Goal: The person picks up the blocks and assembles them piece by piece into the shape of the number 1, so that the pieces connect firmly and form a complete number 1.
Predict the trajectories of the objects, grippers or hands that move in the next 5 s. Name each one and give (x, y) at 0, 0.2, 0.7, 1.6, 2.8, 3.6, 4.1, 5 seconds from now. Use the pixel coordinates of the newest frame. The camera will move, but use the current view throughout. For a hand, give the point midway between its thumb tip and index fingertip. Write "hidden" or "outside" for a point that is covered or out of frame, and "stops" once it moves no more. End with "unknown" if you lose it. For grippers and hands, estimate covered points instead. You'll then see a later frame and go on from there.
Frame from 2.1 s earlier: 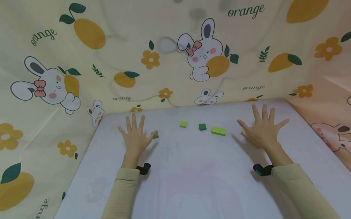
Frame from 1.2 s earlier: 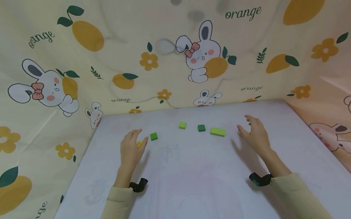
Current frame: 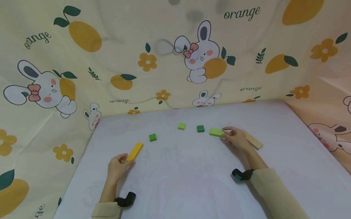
long yellow block: (135, 152) (135, 152) (135, 152) (137, 153) (162, 157) (176, 165) (184, 170) (195, 180)
left hand: (133, 158) (134, 160) (133, 160) (134, 160) (158, 163) (170, 169) (179, 172) (189, 179)

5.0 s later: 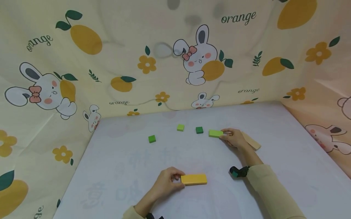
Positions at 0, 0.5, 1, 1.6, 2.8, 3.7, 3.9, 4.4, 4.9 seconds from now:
light green rectangular block: (216, 133) (216, 134) (216, 134) (216, 135) (216, 135) (215, 141) (214, 142) (210, 147) (204, 156)
right hand: (224, 134) (224, 134) (222, 138) (219, 134) (220, 134) (219, 141) (218, 142) (215, 148) (209, 157)

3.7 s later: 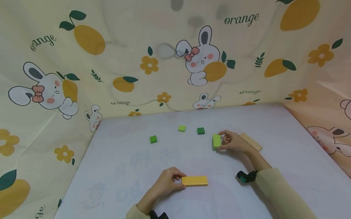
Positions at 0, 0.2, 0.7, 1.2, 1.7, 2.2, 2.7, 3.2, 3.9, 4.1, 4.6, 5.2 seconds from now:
light green rectangular block: (217, 142) (216, 143) (212, 148) (206, 157) (201, 164) (197, 167) (194, 168) stops
right hand: (221, 142) (220, 143) (216, 148) (211, 157) (206, 165) (201, 167) (198, 168) (197, 168) (198, 168) (198, 168) (205, 164) (225, 155)

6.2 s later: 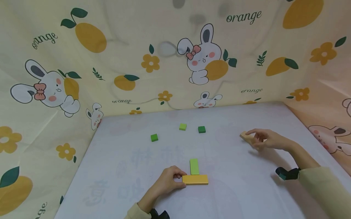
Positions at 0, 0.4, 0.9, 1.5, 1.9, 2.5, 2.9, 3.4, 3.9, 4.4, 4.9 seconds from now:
long natural wood block: (251, 140) (250, 140) (251, 140) (249, 140) (249, 140) (248, 140) (246, 139) (242, 140) (236, 141) (229, 142) (222, 143)
right hand: (252, 141) (256, 140) (254, 140) (253, 141) (253, 141) (253, 140) (251, 140) (246, 141) (240, 142) (232, 143) (225, 143)

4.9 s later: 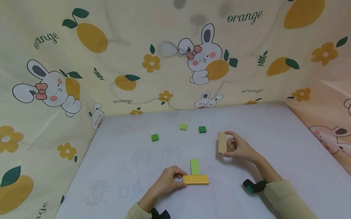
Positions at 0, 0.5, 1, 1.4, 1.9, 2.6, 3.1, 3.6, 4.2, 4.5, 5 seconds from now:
long natural wood block: (223, 143) (215, 142) (209, 143) (203, 143) (196, 144) (194, 147) stops
right hand: (226, 143) (219, 143) (212, 143) (206, 142) (200, 144) (197, 147) (196, 148) (197, 147) (197, 145) (202, 138) (208, 129)

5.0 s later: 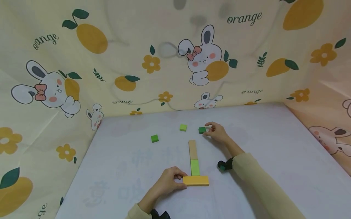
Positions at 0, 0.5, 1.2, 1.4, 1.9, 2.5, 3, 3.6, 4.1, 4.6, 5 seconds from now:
dark green square block: (202, 130) (202, 130) (200, 133) (198, 134) (195, 135) stops
right hand: (207, 130) (207, 130) (205, 132) (203, 133) (200, 134) (199, 136) (199, 136) (201, 139) (202, 151) (201, 167) (200, 173)

